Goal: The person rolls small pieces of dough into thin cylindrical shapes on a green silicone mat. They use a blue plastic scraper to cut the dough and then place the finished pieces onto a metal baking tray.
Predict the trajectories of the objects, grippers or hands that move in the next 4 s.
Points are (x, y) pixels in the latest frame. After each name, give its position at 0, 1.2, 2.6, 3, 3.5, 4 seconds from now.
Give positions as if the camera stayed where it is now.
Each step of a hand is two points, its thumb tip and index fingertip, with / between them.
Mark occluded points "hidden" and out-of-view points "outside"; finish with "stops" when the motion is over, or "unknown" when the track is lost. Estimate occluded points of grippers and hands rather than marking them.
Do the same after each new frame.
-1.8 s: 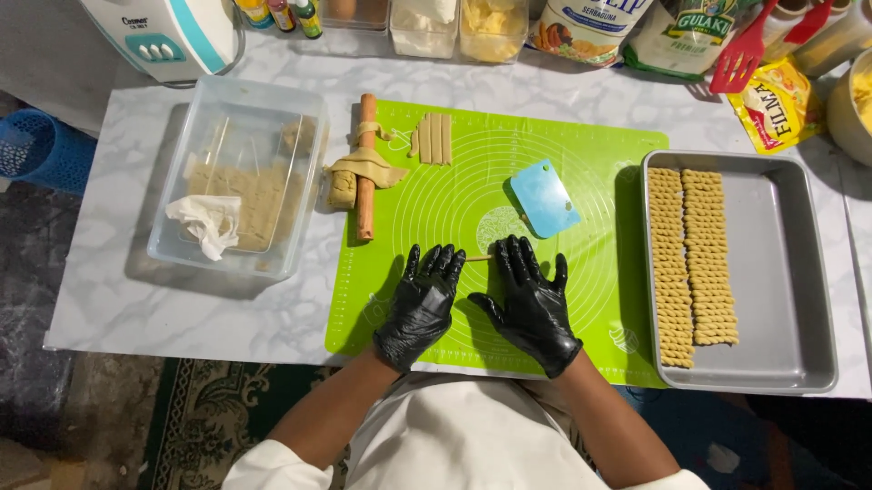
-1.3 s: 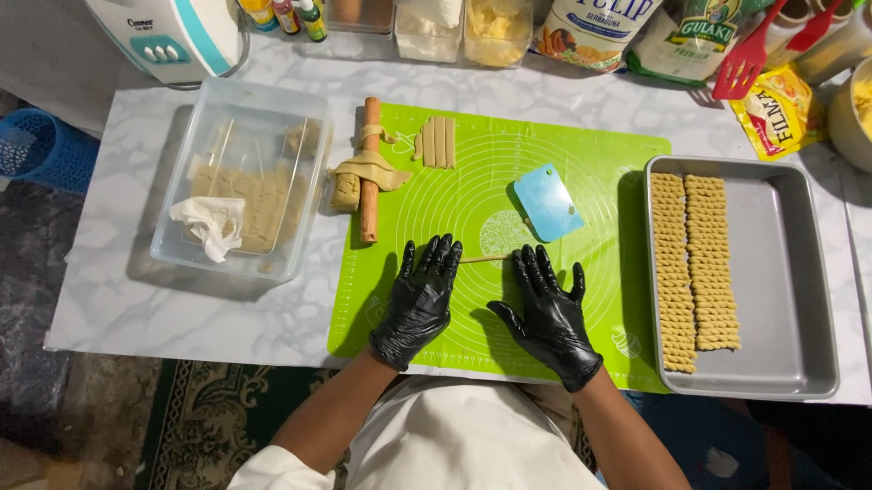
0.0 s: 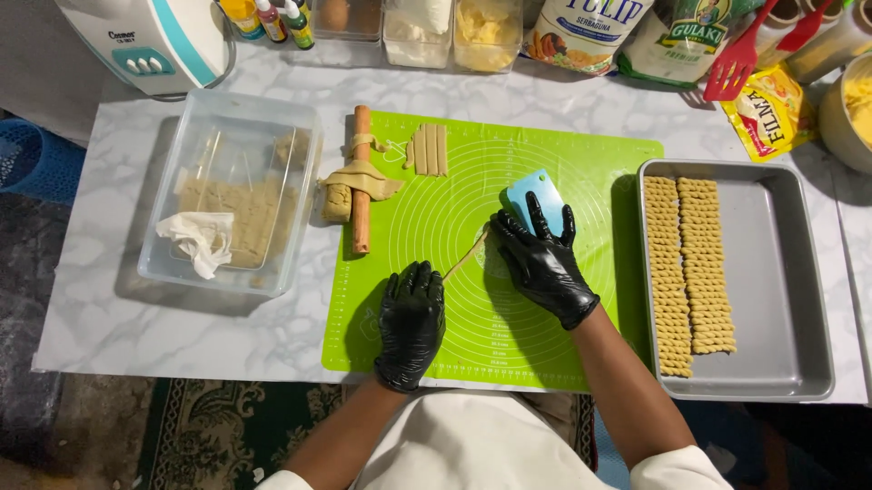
thin dough rope: (465, 256) (479, 257) (490, 270) (486, 271) (484, 270) (491, 274)
left hand: (436, 298)/(438, 278) (476, 273)/(472, 226) (493, 271)/(494, 258) (494, 275)/(491, 258) (487, 272)/(487, 267) (490, 266)/(488, 274)
right hand: (504, 253)/(491, 227) (481, 251)/(470, 242) (510, 274)/(504, 263) (504, 275)/(499, 257) (502, 280)/(498, 263) (491, 279)/(492, 267)

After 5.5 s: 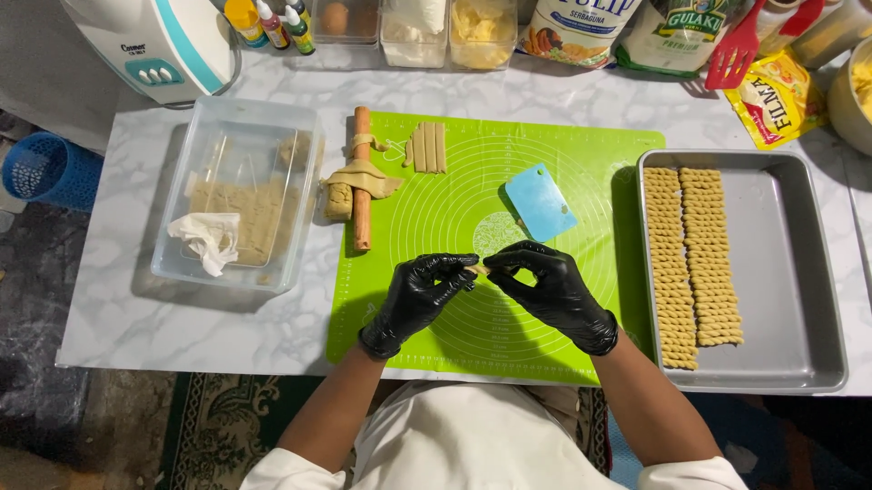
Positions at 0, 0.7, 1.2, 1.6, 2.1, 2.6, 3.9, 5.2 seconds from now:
thin dough rope: (477, 269) (468, 265) (467, 245) (459, 247) (461, 249) (465, 248) (465, 249) (561, 275)
left hand: (472, 272)/(475, 261) (461, 270)/(463, 256) (457, 244)/(455, 240) (453, 247)/(453, 245) (450, 252)/(451, 254) (450, 253)/(452, 255) (450, 259)/(449, 249) (545, 281)/(547, 275)
right hand: (486, 273)/(484, 263) (483, 266)/(477, 256) (480, 241)/(475, 239) (475, 247)/(466, 244) (491, 246)/(473, 247) (486, 242)/(481, 241) (529, 223)/(549, 169) (569, 279)/(569, 272)

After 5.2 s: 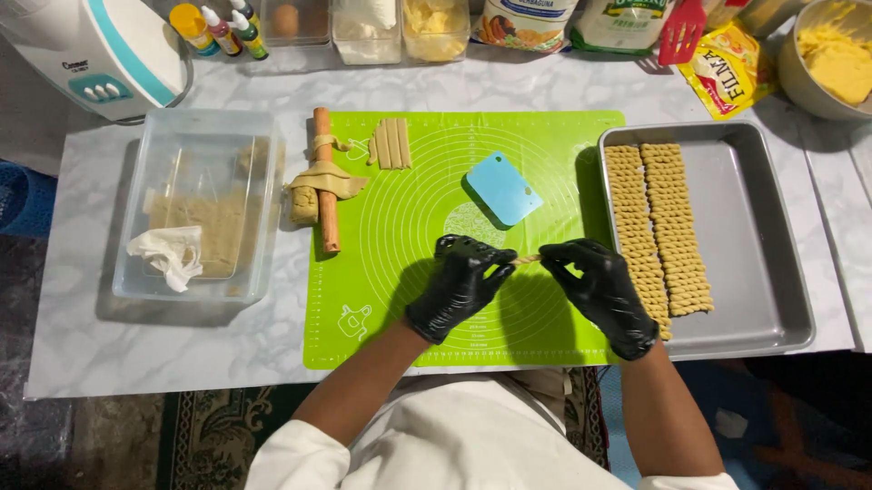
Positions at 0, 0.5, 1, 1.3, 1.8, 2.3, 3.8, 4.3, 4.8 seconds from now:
thin dough rope: (527, 259) (703, 318) (701, 315) (702, 311) (694, 316) stops
short dough strip: (405, 143) (405, 143) (405, 143) (405, 143) (405, 143) (405, 143) (417, 99) (444, 222) (455, 228)
left hand: (514, 266)/(515, 260) (683, 315)/(671, 328) (662, 320)/(664, 324) (666, 309)/(666, 323) (639, 292)/(628, 301) (375, 192)/(386, 161) (378, 184)/(387, 156) (440, 229)/(436, 215) (446, 230)/(440, 227)
right hand: (537, 262)/(537, 255) (730, 336)/(718, 320) (718, 322)/(712, 314) (719, 325)/(713, 310) (716, 311)/(715, 298) (451, 217)/(447, 205) (418, 92)/(421, 87) (459, 221)/(465, 216) (466, 217)/(462, 212)

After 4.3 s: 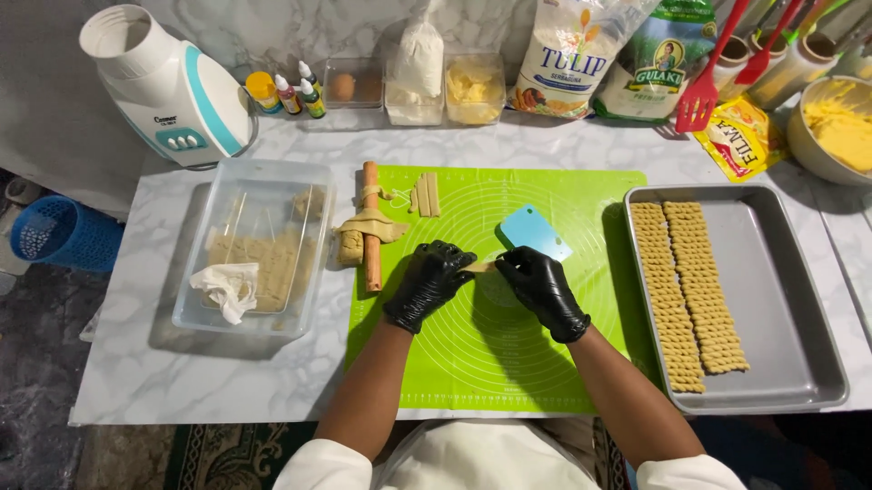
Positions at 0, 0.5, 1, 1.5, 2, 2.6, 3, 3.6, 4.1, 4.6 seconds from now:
short dough strip: (480, 267) (489, 272) hidden hidden hidden hidden hidden (490, 290) stops
left hand: (477, 272)/(474, 260) (481, 274)/(475, 271) (468, 308)/(489, 274) (484, 299)/(489, 265) (486, 289)/(486, 259) (478, 312)/(481, 279) (466, 318)/(478, 286) (486, 330)/(485, 289) (482, 310)/(488, 274) (478, 309)/(478, 274)
right hand: (495, 267)/(499, 261) (500, 263)/(496, 258) (508, 298)/(493, 276) (494, 307)/(492, 270) (489, 298)/(486, 261) (489, 317)/(482, 279) (492, 317)/(484, 277) (506, 325)/(500, 285) (491, 312)/(490, 267) (496, 318)/(490, 278)

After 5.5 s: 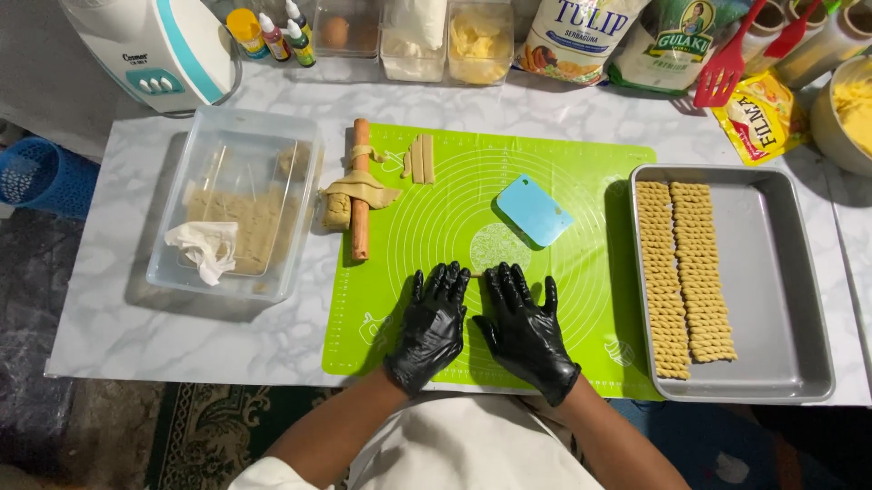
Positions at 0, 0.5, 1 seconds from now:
left hand: (463, 305)/(465, 271) (485, 270)/(495, 232) (458, 311)/(470, 272)
right hand: (478, 320)/(486, 273) (468, 301)/(467, 259) (478, 310)/(474, 272)

